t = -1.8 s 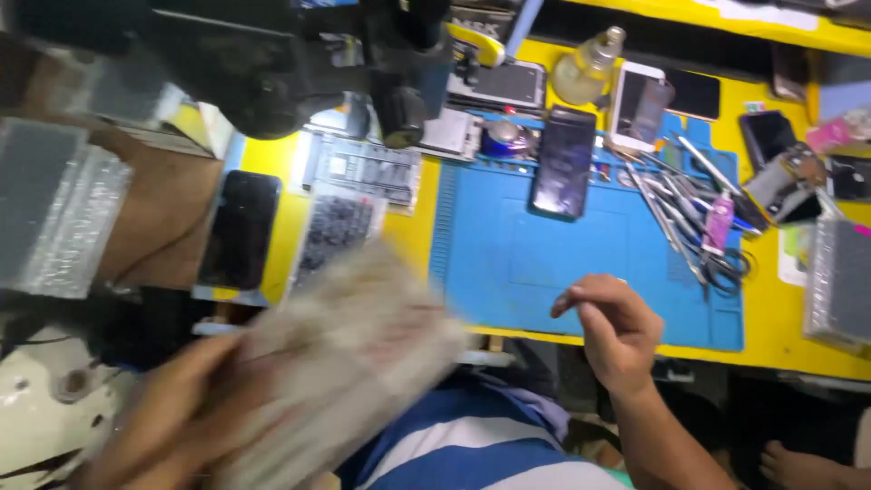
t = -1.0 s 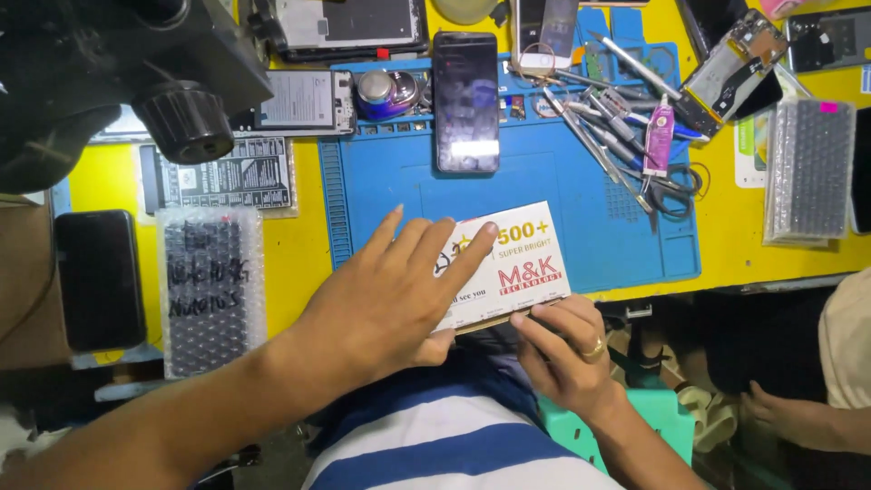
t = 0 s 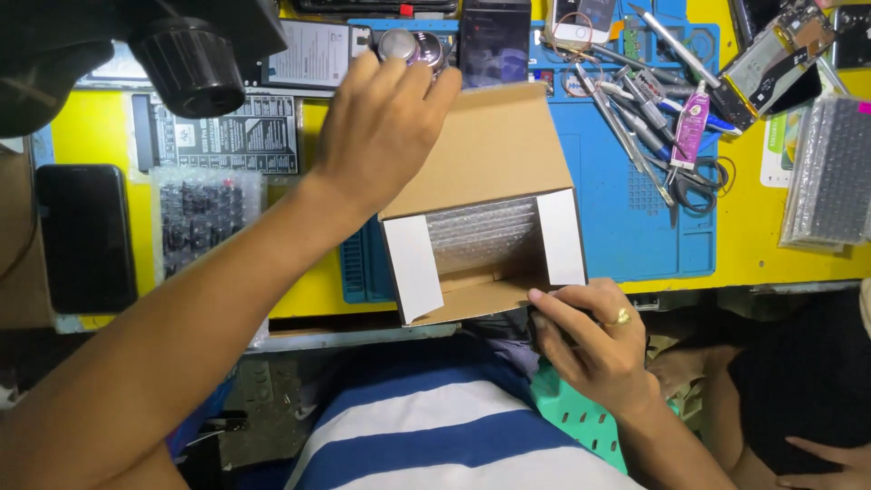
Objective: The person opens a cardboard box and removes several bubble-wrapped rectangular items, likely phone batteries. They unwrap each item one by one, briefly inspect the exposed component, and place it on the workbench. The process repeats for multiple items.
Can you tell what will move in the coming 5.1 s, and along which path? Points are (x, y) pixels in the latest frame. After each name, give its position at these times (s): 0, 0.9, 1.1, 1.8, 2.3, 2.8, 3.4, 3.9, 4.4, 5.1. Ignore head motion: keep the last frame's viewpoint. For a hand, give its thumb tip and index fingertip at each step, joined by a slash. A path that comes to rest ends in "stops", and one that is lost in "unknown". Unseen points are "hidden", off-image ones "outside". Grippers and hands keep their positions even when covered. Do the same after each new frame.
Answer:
white M&K cardboard box marked with a circled 2: (479, 238) (479, 232) (475, 231) (481, 217) (484, 134) (416, 119) (392, 184) (390, 140) stops
bunch of bubble-wrapped phone screens: (483, 238) (483, 238) (483, 238) (455, 247) (558, 146) (735, 212) (633, 230) (589, 272) (571, 291) (589, 296)
left hand: (421, 78)/(436, 95) (372, 313)/(371, 269) (411, 338)/(337, 228) (427, 327)/(355, 197) (424, 233)/(315, 67) (386, 214)/(237, 92) (365, 278)/(216, 180) (417, 330)/(420, 321) (529, 284)/(550, 270) (528, 293)/(543, 261)
right hand: (544, 310)/(538, 293) (583, 252)/(577, 247) (573, 249)/(577, 239) (493, 282)/(470, 224) (596, 207)/(618, 120) (729, 246)/(743, 194) (644, 245)/(640, 214) (600, 286)/(608, 241) (590, 309)/(615, 265) (689, 334)/(718, 288)

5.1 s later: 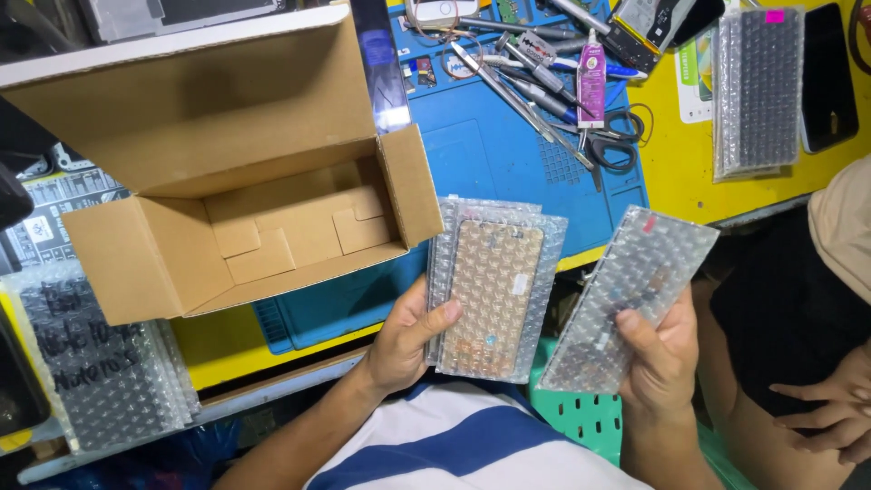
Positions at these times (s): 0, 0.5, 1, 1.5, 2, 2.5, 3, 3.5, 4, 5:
bunch of bubble-wrapped phone screens: (524, 293) (525, 292) (541, 296) (528, 290) (541, 294) (557, 302) (559, 306) (561, 311) (564, 315) (555, 295)
left hand: (456, 308)/(471, 266) (456, 303)/(473, 261) (466, 311)/(479, 268) (469, 308)/(478, 265) (458, 306)/(476, 266) (473, 324)/(484, 288) (477, 324)/(495, 281) (480, 335)/(492, 291) (485, 343)/(489, 294) (453, 295)/(480, 267)
right hand: (626, 314)/(653, 254) (616, 315)/(639, 257) (617, 325)/(648, 261) (552, 322)/(574, 269) (610, 330)/(616, 278) (609, 346)/(623, 284) (622, 353)/(627, 288) (622, 357)/(631, 293) (617, 356)/(626, 296) (618, 329)/(628, 263)

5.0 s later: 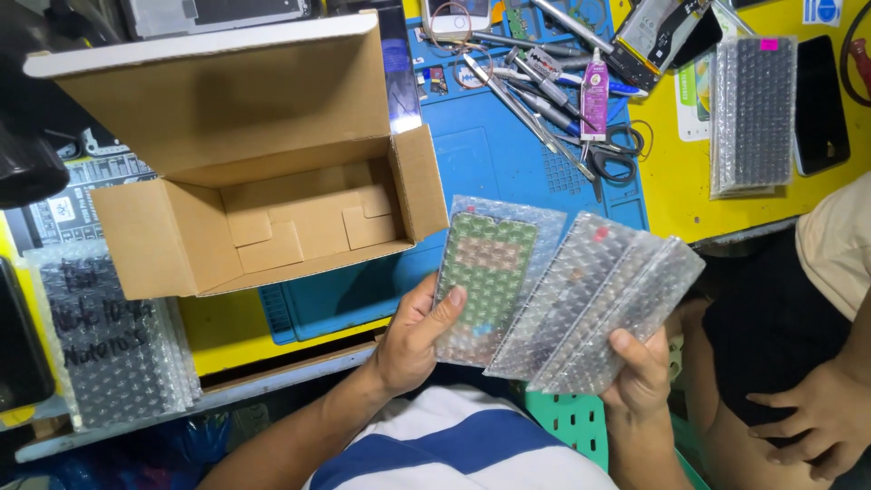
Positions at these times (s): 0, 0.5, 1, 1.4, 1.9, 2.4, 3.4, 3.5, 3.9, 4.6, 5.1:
white M&K cardboard box marked with a circled 2: (269, 184) (269, 184) (269, 184) (269, 184) (269, 184) (269, 184) (273, 176) (270, 178) (293, 189) (305, 221) (337, 194)
bunch of bubble-wrapped phone screens: (558, 297) (557, 292) (568, 291) (569, 285) (565, 283) (527, 283) (258, 215) (254, 212) (286, 207) hidden hidden
left hand: (459, 291)/(486, 267) (462, 287)/(498, 261) (449, 279)/(488, 276) (457, 269)/(486, 243) (486, 275)/(512, 255) (510, 305)/(472, 219) (176, 294)/(57, 253) (170, 299)/(47, 255) (250, 294)/(196, 257) (250, 292)/(185, 254) (287, 280)/(240, 231)
right hand: (618, 334)/(628, 272) (583, 319)/(592, 261) (619, 325)/(635, 255) (623, 316)/(639, 257) (592, 308)/(604, 256) (486, 288)/(538, 216) (328, 220)/(304, 175) (323, 215)/(290, 161) (442, 145)/(447, 105) (370, 261)/(348, 230) (420, 231)/(378, 204)

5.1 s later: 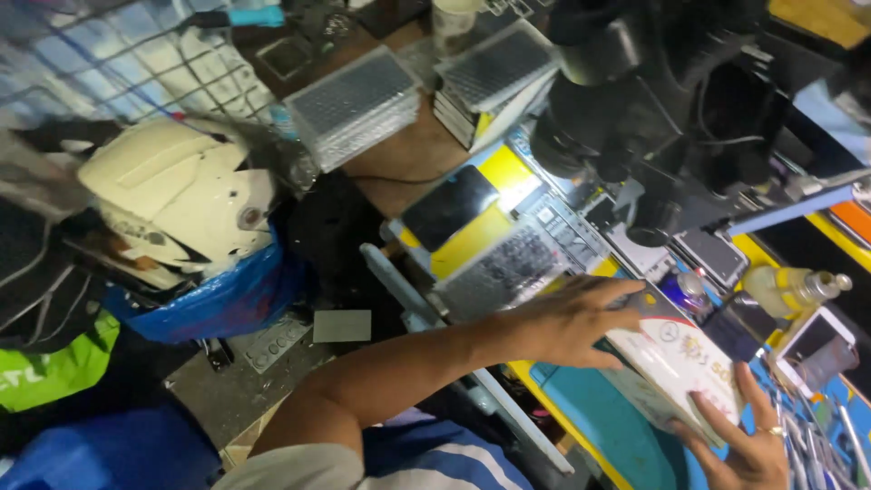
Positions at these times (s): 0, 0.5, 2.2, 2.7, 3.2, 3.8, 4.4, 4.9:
white M&K cardboard box marked with a circled 2: (670, 365) (573, 370) hidden hidden hidden hidden hidden hidden
left hand: (612, 366)/(645, 329) (454, 412)/(526, 320) (555, 12)/(554, 6) (426, 284)/(430, 297) (399, 413)/(390, 419) (619, 82)/(615, 63) (628, 94)/(622, 85) (499, 269)/(487, 233)
right hand: (687, 437)/(698, 399) (679, 395)/(698, 341) unknown

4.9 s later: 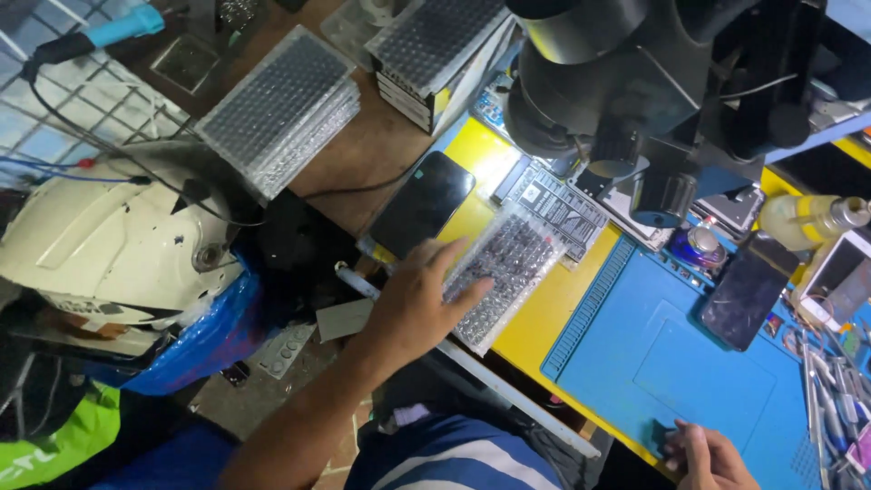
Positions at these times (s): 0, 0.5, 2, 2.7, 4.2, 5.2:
white M&K cardboard box with Evercell packet inside: (433, 93) (433, 93) (433, 93) (445, 53) (769, 414) (757, 366)
bubble-wrapped phone screen: (438, 37) (438, 37) (433, 198) (424, 204) stops
left hand: (488, 282)/(467, 234) (474, 202)/(452, 162) (440, 236)/(412, 169) (461, 97)/(429, 15) (691, 436)/(757, 377) (709, 380)/(762, 360)
right hand: (690, 421)/(673, 428) (692, 422)/(677, 429) (696, 428)/(680, 430) (697, 428)/(680, 429) (716, 471)/(739, 464) (761, 425)/(804, 442)

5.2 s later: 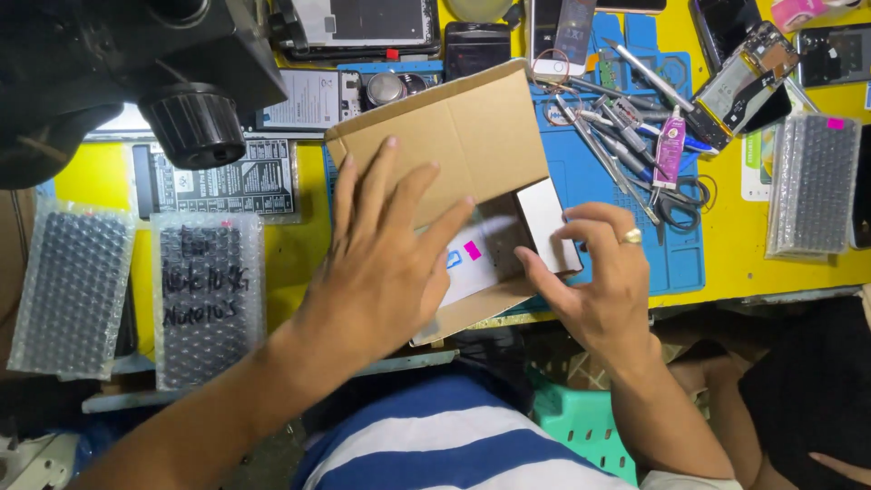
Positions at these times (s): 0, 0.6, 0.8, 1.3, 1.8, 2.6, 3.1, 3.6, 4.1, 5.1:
white M&K cardboard box with Evercell packet inside: (456, 218) (439, 220) (435, 230) (473, 217) (518, 225) (652, 154) (618, 52) (468, 149) stops
bubble-wrapped phone screen: (72, 290) (72, 290) (72, 290) (72, 290) (72, 290) (72, 290) (72, 290) (72, 290) (72, 290) outside
bubble-wrapped screen stack with handwritten Note 10 label: (210, 299) (210, 299) (210, 299) (210, 299) (210, 299) (210, 299) (210, 299) (210, 299) (237, 299) (168, 307)
left hand: (440, 256)/(466, 202) (395, 331)/(405, 222) (395, 325)/(408, 218) (424, 314)/(366, 216) (424, 311)/(401, 205) (447, 311)/(404, 221) (414, 360)/(416, 326) (170, 328)/(126, 302) (241, 322)/(175, 291) outside
right hand: (529, 248)/(564, 241) (578, 234)/(560, 212) (556, 244)/(549, 261) (540, 222)/(559, 169) (576, 232)/(599, 151) (701, 161)/(720, 91) (714, 67)/(748, 2) (588, 229)/(585, 199) (286, 346)/(282, 274) (242, 379)/(229, 301)

